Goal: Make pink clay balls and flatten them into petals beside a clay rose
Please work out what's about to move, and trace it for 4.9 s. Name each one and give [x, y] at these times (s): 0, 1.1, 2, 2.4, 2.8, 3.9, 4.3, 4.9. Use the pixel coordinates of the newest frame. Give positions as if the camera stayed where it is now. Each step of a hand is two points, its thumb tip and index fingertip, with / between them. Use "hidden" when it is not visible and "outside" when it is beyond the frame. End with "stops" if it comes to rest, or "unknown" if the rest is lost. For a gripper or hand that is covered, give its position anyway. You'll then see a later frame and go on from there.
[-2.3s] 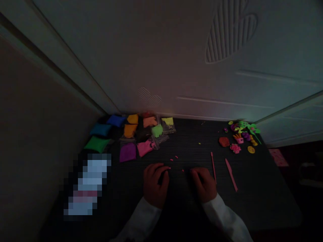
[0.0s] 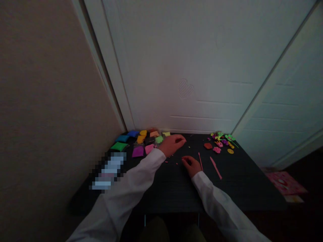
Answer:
small pink clay ball: [183, 159] [180, 170] [180, 171] [176, 167] [178, 169] [177, 175] stops
left hand: [186, 141]/[186, 142] [172, 170]/[176, 165] [174, 170]/[177, 166] [173, 168]/[177, 167] [173, 168]/[177, 168] [173, 169]/[176, 167] [169, 168]/[173, 166] [168, 167]/[171, 165]
right hand: [182, 160]/[182, 158] [180, 171]/[178, 170] [180, 172]/[181, 173] [177, 169]/[177, 169] [179, 171]/[177, 169] [177, 178]/[176, 175] stops

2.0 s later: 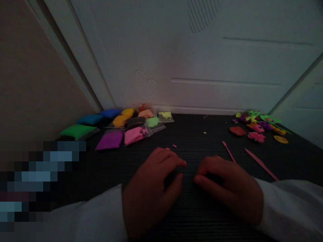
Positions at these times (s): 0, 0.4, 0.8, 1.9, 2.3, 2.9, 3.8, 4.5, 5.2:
small pink clay ball: [196, 178] [186, 170] [190, 174] [188, 187] [187, 191] [187, 190] [186, 186] [186, 187] [179, 177]
left hand: [180, 177]/[188, 168] [180, 174]/[188, 171] [180, 175]/[188, 173] [178, 177]/[186, 171] [170, 173]/[178, 168] [168, 170]/[175, 166] [168, 165]/[173, 160] [182, 191]/[186, 185] [179, 180]/[180, 178]
right hand: [196, 182]/[199, 186] [190, 177]/[188, 175] [193, 181]/[189, 176] [189, 198]/[187, 189] [193, 195]/[187, 189] [189, 196]/[186, 190] [190, 167]/[182, 163] [194, 165]/[183, 162] [192, 169]/[187, 168]

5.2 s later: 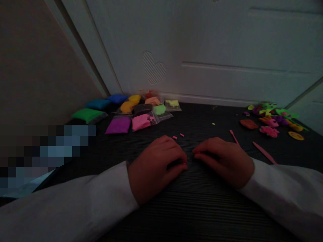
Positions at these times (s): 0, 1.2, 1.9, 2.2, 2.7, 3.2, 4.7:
small pink clay ball: [194, 155] [191, 156] [193, 154] [195, 159] [192, 151] [195, 160] [190, 162]
left hand: [185, 166]/[186, 165] [183, 165]/[184, 163] [168, 143]/[173, 141] [166, 142]/[168, 141] [169, 148]/[172, 147] [170, 148]/[173, 147] [169, 144]/[172, 143]
right hand: [199, 158]/[194, 156] [197, 159]/[188, 157] [198, 157]/[192, 155] [195, 163]/[205, 168] [201, 157]/[188, 151] [198, 164]/[193, 161] [196, 166]/[185, 157]

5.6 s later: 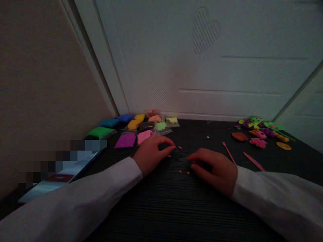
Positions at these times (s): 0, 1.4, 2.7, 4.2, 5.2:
small pink clay piece: [174, 147] [194, 165] [198, 160] [193, 158] [190, 163]
left hand: [175, 147]/[174, 147] [172, 155]/[176, 147] [170, 153]/[171, 149] [170, 157]/[173, 155] [170, 157]/[174, 154]
right hand: [195, 167]/[187, 162] [197, 168]/[191, 163] [195, 162]/[200, 168] [194, 163]/[192, 161] [201, 171]/[188, 166]

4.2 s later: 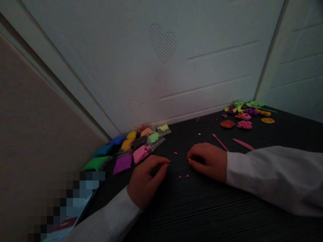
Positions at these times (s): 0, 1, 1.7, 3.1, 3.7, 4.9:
small pink clay piece: [189, 159] [187, 165] [187, 163] [182, 165] [184, 163] [187, 158]
right hand: [192, 163]/[189, 162] [200, 170]/[187, 168] [200, 169]/[184, 165] [191, 176]/[181, 166] [192, 173]/[182, 161] [199, 143]/[190, 138]

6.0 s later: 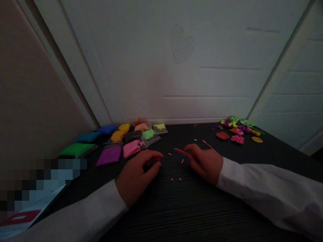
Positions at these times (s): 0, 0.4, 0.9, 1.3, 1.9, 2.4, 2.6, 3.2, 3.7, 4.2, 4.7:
pink plastic clay knife: [188, 155] [188, 160] [186, 161] [184, 162] [194, 147] [190, 150] stops
tiny pink clay bit: hidden hidden hidden hidden [182, 164] [182, 164] [182, 164] [182, 161] [190, 175] [192, 184] [195, 182]
left hand: [160, 163]/[163, 156] [160, 164]/[162, 159] [160, 164]/[163, 162] [160, 163]/[163, 162] [160, 164]/[163, 163] [158, 163]/[163, 161] [158, 162]/[164, 161] [159, 161]/[163, 160] [157, 160]/[161, 157] [158, 163]/[162, 162] [159, 166]/[163, 166]
right hand: [190, 161]/[183, 153] [194, 167]/[192, 166] [193, 166]/[193, 166] [193, 168]/[193, 168] [200, 153]/[197, 150] [190, 163]/[182, 159] [188, 164]/[180, 159] [189, 166]/[181, 163] [192, 177]/[192, 176] [193, 184]/[193, 185] [195, 182]/[198, 185]

